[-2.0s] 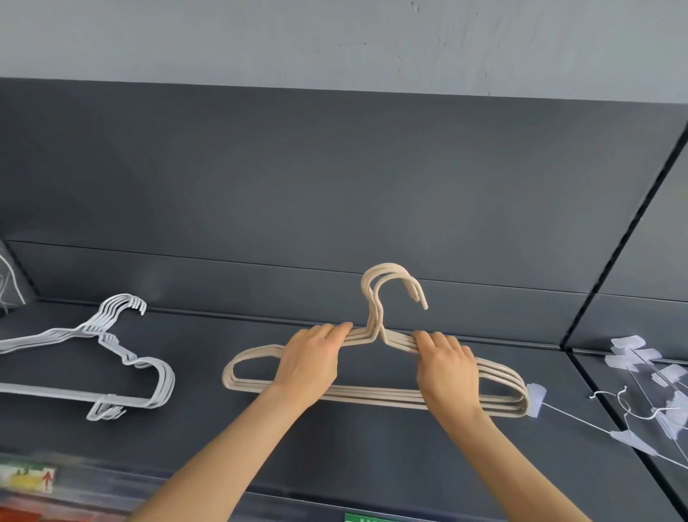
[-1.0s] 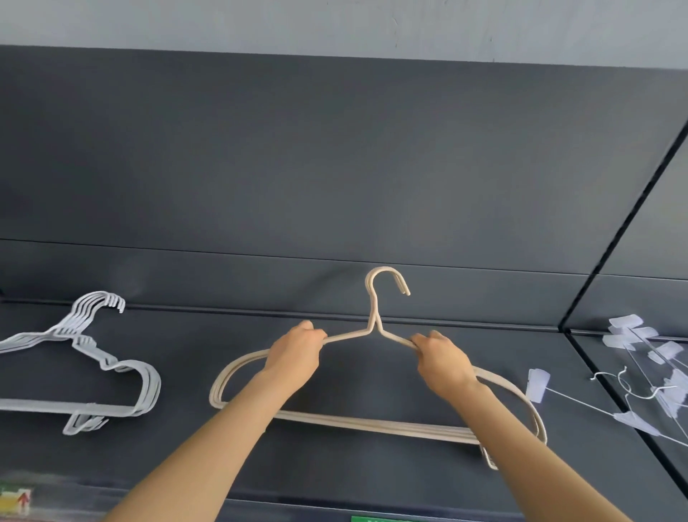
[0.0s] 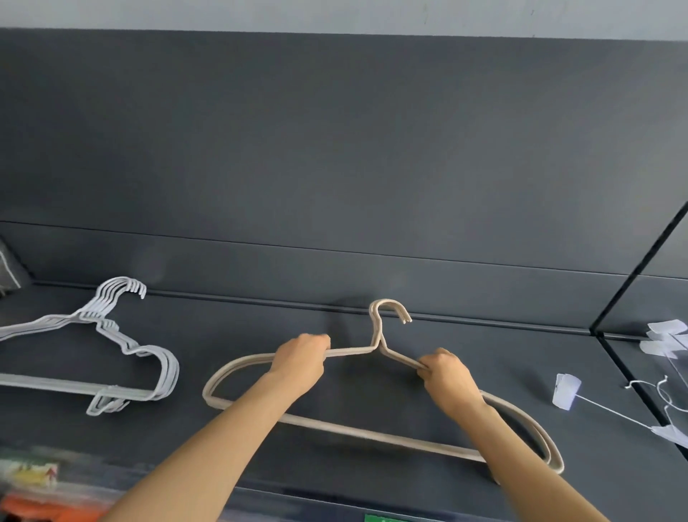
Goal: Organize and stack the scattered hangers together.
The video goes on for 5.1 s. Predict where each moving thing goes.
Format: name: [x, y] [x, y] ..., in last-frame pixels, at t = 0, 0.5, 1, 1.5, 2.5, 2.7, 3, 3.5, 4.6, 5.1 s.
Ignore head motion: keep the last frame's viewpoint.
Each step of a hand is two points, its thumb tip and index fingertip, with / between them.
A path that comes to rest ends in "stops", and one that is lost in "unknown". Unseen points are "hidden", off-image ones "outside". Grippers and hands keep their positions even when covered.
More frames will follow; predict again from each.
bunch of beige plastic hangers: [376, 377] [223, 351] [31, 362] [36, 356] [34, 349] [37, 347] [43, 341] [15, 316] [13, 336] [10, 351]
bunch of white plastic hangers: [84, 347] [84, 347] [84, 347] [84, 347] [84, 347] [94, 337] [104, 338] [95, 296] [83, 292] [83, 292]
left hand: [312, 348]/[321, 353] [175, 318]/[189, 321] [2, 334]/[16, 337] [7, 336]/[16, 345] [31, 337]/[39, 317] [46, 312]/[58, 304] [54, 338]/[66, 326] [61, 282]/[49, 282] [23, 322]/[30, 287] [16, 330]/[26, 299]
right hand: [427, 365]/[421, 369] [300, 334]/[298, 349] [117, 336]/[115, 342] [107, 342]/[110, 345] [109, 336]/[114, 335] [113, 337]/[115, 335] [113, 334]/[115, 332] [95, 309]/[93, 312] [99, 320]/[103, 301] [78, 342]/[94, 305]

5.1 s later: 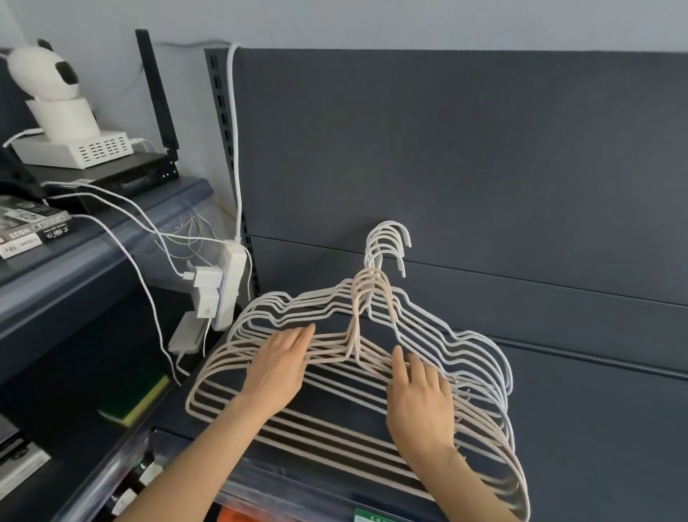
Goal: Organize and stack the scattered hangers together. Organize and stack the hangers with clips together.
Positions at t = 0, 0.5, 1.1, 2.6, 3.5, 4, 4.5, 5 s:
bunch of beige plastic hangers: [350, 390] [350, 387] [333, 388] stops
left hand: [307, 357]/[310, 324] [317, 365]/[309, 316] [402, 368]/[393, 329] outside outside outside outside outside
right hand: [394, 383]/[399, 341] [389, 422]/[401, 375] [465, 402]/[482, 360] outside outside outside outside outside

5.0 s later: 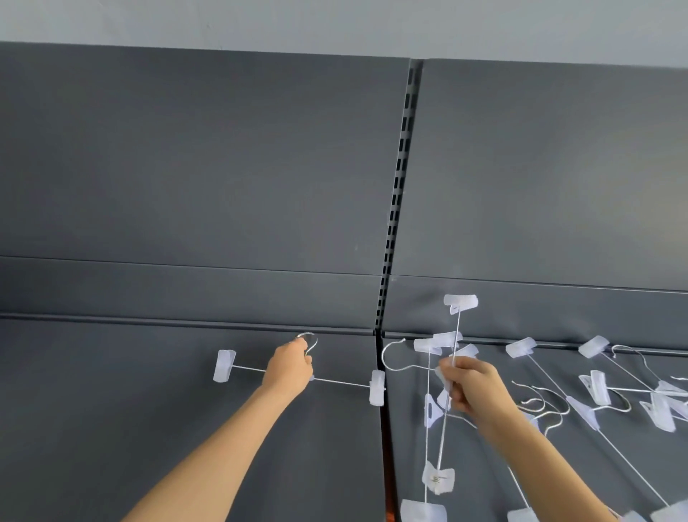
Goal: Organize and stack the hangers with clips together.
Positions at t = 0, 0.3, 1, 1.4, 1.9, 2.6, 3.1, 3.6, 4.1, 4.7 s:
wire hanger with translucent clips: [445, 382] [412, 381] [347, 364] [377, 349] [310, 382] [282, 382] [255, 376] [253, 375] [240, 386] [159, 375]
left hand: [301, 354]/[308, 356] [297, 347]/[310, 353] [310, 374]/[313, 392] [348, 377]/[356, 389] [245, 371]/[246, 374] [216, 377]/[212, 388] [193, 355]/[192, 366] [177, 352]/[184, 363] [188, 354]/[196, 351] [109, 362]/[125, 340]
right hand: [446, 377]/[445, 375] [410, 371]/[408, 374] [397, 370]/[397, 369] [370, 350]/[365, 362] [329, 382]/[312, 353] [313, 380]/[299, 352] [263, 399]/[258, 387] [260, 383]/[246, 369] [246, 386]/[228, 377] [158, 370]/[151, 362]

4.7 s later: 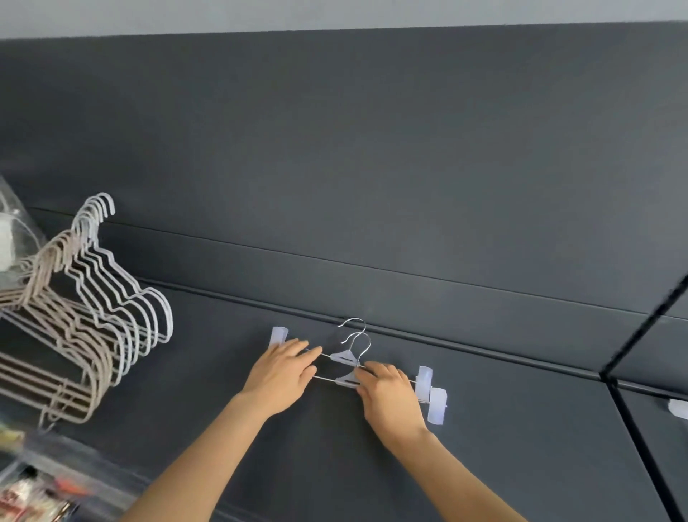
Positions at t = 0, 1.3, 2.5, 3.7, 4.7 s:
wire hanger with translucent clips: [350, 380] [328, 369] stops
left hand: [314, 360]/[321, 338] [481, 383]/[490, 375] outside outside outside
right hand: [366, 380]/[353, 368] [585, 456]/[579, 421] outside outside outside

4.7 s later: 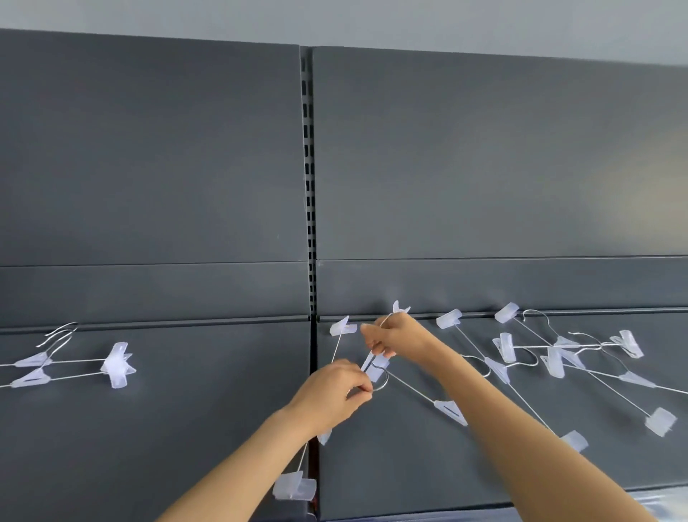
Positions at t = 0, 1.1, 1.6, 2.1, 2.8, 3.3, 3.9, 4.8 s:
wire hanger with translucent clips: [320, 400] [262, 392] [29, 414] outside outside outside outside outside
wire hanger with translucent clips: [369, 363] [378, 372] [194, 372] [27, 369] [19, 399] outside stops
left hand: [369, 384]/[369, 388] [258, 338]/[266, 348] [7, 351]/[15, 362] outside outside outside outside outside
right hand: [360, 327]/[370, 347] [384, 314]/[375, 331] [203, 311]/[189, 333] [45, 305]/[20, 329] [16, 348]/[1, 356] outside outside [47, 424]/[53, 425]

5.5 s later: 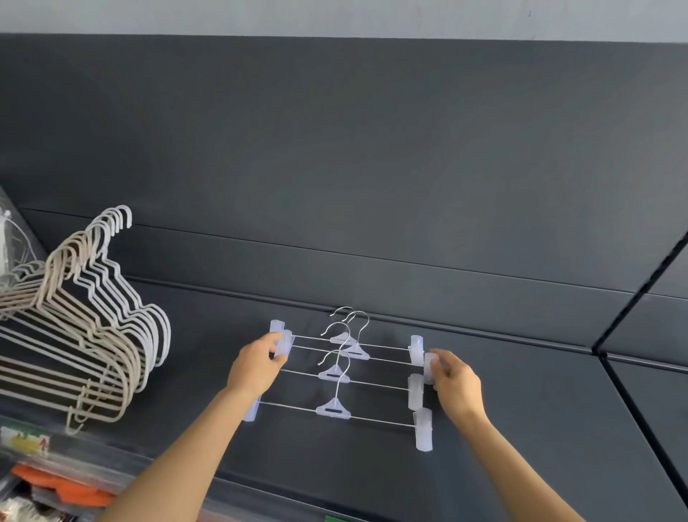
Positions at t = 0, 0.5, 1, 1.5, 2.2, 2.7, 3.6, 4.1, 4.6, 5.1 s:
left hand: [280, 354]/[282, 336] [266, 350]/[271, 328] [264, 353]/[267, 327] [271, 354]/[270, 323] [252, 394]/[251, 381] [330, 382]/[326, 360] outside outside outside outside
right hand: [436, 362]/[425, 353] [426, 362]/[414, 368] [420, 384]/[415, 374] [420, 380]/[411, 369] [409, 410]/[412, 418] [456, 431]/[461, 401] outside outside outside outside

